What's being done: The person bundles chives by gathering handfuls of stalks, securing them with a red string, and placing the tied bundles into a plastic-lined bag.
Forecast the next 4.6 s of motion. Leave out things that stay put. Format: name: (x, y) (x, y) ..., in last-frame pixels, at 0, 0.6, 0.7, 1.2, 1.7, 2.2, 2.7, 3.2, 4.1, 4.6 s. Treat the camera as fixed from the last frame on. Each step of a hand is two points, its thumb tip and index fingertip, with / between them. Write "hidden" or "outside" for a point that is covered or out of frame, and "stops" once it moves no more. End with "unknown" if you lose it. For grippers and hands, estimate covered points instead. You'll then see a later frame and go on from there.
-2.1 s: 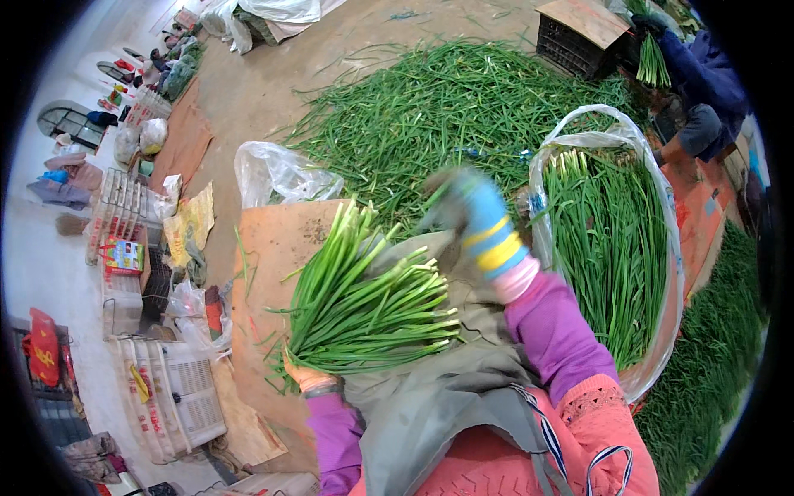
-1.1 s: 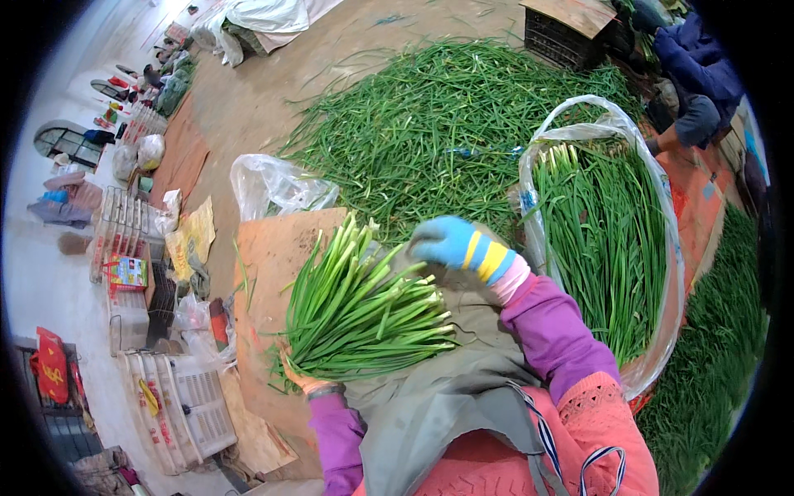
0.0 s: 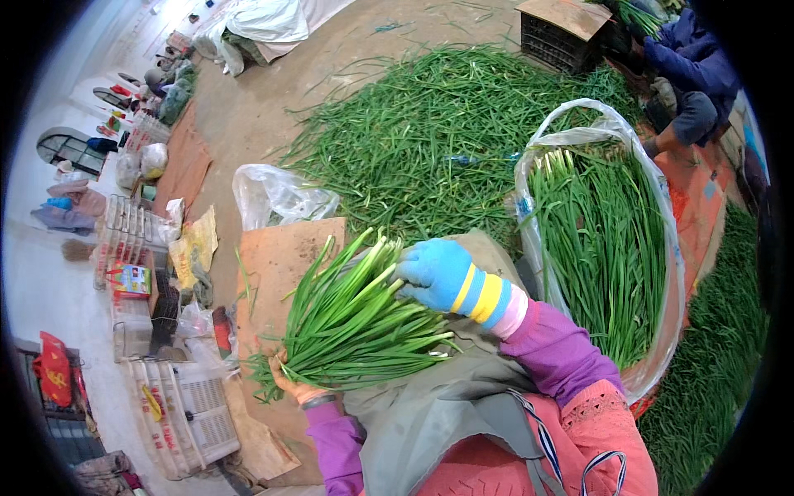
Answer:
bunch of green chives: (354, 322) (360, 320) (361, 321) (362, 323) (362, 325) (342, 318) (293, 107) (376, 331) (385, 340) (387, 337)
left hand: (272, 358)/(283, 356) (276, 351)/(269, 338) (275, 350)/(268, 338) (273, 351)/(280, 351) (274, 350)/(285, 355) (231, 317)/(244, 331) (282, 122)/(336, 75) (353, 436)/(363, 437) (367, 438)/(388, 430) (370, 435)/(387, 428)
right hand: (401, 290)/(401, 278) (406, 252)/(403, 236) (401, 258)/(396, 244) (489, 156)/(487, 147) (417, 292)/(414, 279) (487, 190)/(476, 194) (547, 174)/(533, 171) (418, 240)/(424, 200) (376, 266)/(380, 258) (447, 104)/(449, 103)

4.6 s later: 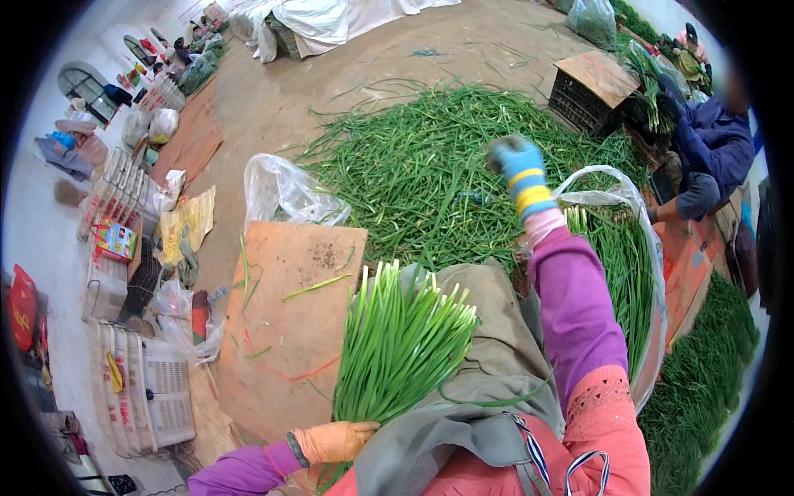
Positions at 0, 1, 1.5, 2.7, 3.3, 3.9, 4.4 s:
left hand: (361, 448)/(379, 442) (355, 452)/(377, 447) (352, 449)/(361, 442) (354, 454)/(379, 449) (382, 454)/(404, 448) (394, 458)/(413, 442) (392, 450)/(411, 435)
right hand: (493, 147)/(494, 147) (436, 281)/(434, 261) (415, 328)/(423, 320) (462, 242)/(470, 236) (443, 286)/(444, 282) (438, 350)/(428, 333) (415, 274)/(419, 254)

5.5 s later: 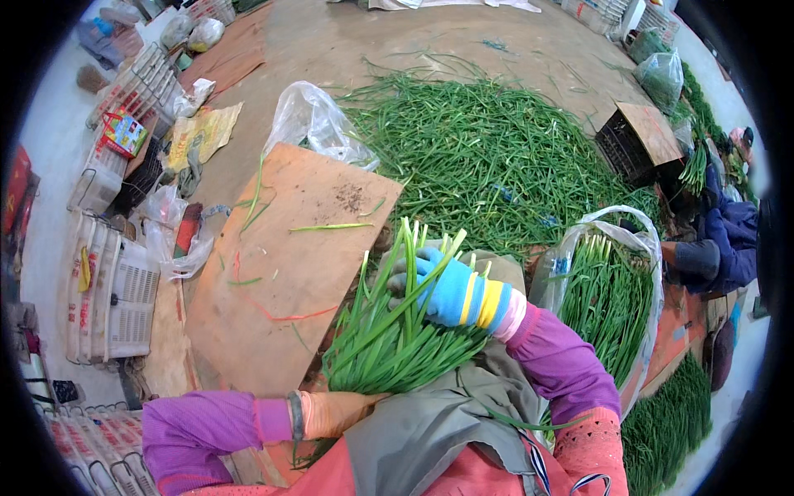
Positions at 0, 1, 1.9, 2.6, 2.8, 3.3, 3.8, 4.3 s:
bunch of green chives: (391, 332) (399, 328) (384, 148) (271, 31) (283, 30) (248, 57) (231, 63) (214, 89)
left hand: (379, 418)/(398, 414) (359, 427)/(385, 422) outside unknown
right hand: (419, 305)/(393, 300) (399, 230)/(401, 221) (539, 246)/(472, 219) (500, 181)/(498, 162) (460, 136)/(488, 63) (476, 201)/(470, 185) (425, 218)/(413, 190) (418, 155)/(424, 116)

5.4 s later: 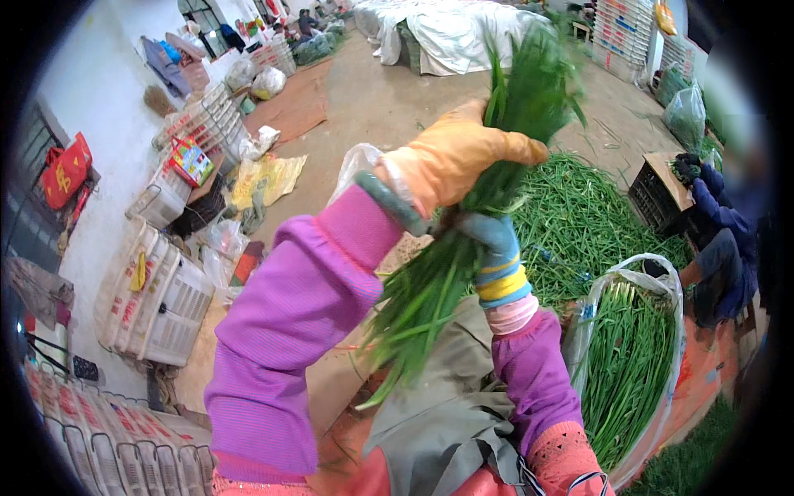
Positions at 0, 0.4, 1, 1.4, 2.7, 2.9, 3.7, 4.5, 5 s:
bunch of green chives: (465, 236) (466, 279) (398, 295) (393, 287) (402, 295) (401, 294) (401, 296) (388, 294) (415, 304)
left hand: (526, 141)/(522, 117) (365, 286)/(396, 268) (375, 332)/(405, 326) (376, 335)/(413, 331) (415, 347)/(425, 343) (416, 349)/(425, 341) (420, 347)/(427, 340) (418, 348)/(427, 338) (434, 377)/(439, 363)
right hand: (470, 216)/(454, 186) (483, 226)/(459, 215) (422, 303)/(436, 279) (385, 374)/(369, 362) (428, 358)/(426, 351) (413, 336)/(424, 331) (471, 266)/(467, 260) (418, 330)/(422, 313) (416, 258)/(392, 233)

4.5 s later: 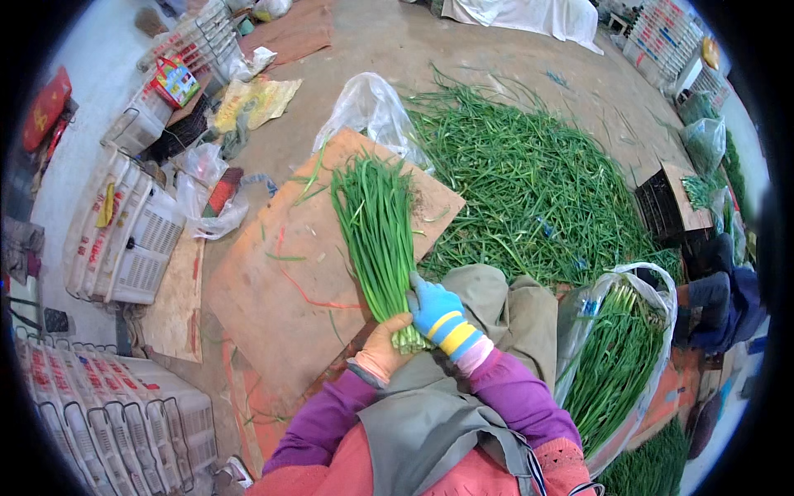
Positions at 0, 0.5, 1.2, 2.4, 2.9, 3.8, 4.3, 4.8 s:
bunch of green chives: (378, 248) (411, 266) (472, 280) (412, 216) (494, 227) (572, 243) (450, 243) (279, 246)
left hand: (407, 317)/(416, 304) (423, 355)/(429, 337) (436, 379)/(445, 351) (390, 320)/(399, 302) (470, 277)/(473, 278) (504, 345)/(515, 260) (466, 301)/(507, 297) (266, 265)/(259, 232)
right hand: (409, 295)/(414, 275) (423, 214)/(399, 180) (477, 245)/(474, 208) (606, 263)/(625, 249) (513, 287)/(515, 268) (522, 283)/(501, 262) (458, 330)/(437, 310) (577, 268)/(561, 255)

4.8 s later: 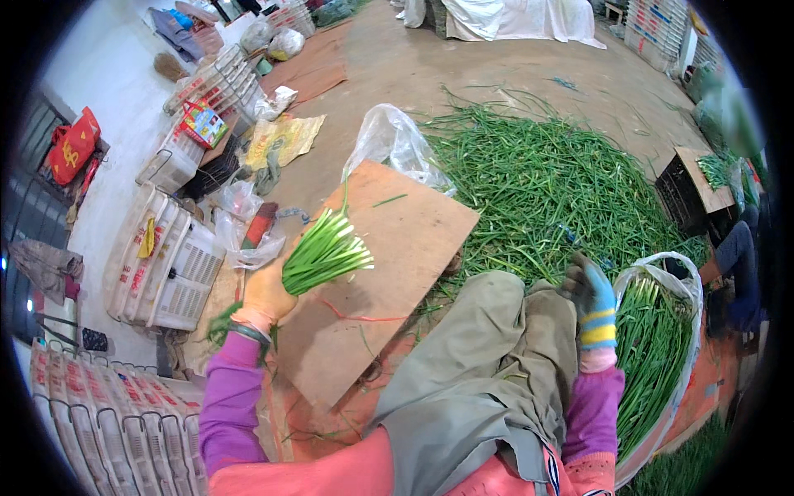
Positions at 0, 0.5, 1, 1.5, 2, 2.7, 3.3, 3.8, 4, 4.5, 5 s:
bunch of green chives: (310, 263) (339, 301) (380, 292) stops
handful of green chives: hidden hidden hidden hidden hidden (608, 399) (609, 407) (605, 412) (605, 408) (628, 413) (602, 417)
left hand: (300, 282)/(293, 254) (345, 322)/(341, 296) (584, 339)/(605, 319) (578, 438)/(596, 436) (592, 436)/(602, 432) (601, 416)/(601, 421) (588, 438)/(580, 439) (585, 429)/(578, 428) (583, 431)/(578, 429) (546, 461)/(549, 451) (547, 458)/(548, 452)
right hand: (588, 263)/(572, 253) (607, 375)/(603, 365) (609, 424)/(615, 418) (640, 402)/(661, 400) (648, 405)/(664, 403) (627, 415)/(658, 402) (556, 467)/(586, 458) (549, 458)/(589, 460) (547, 452)/(584, 454) (577, 465)/(578, 461) (551, 466)/(562, 458)

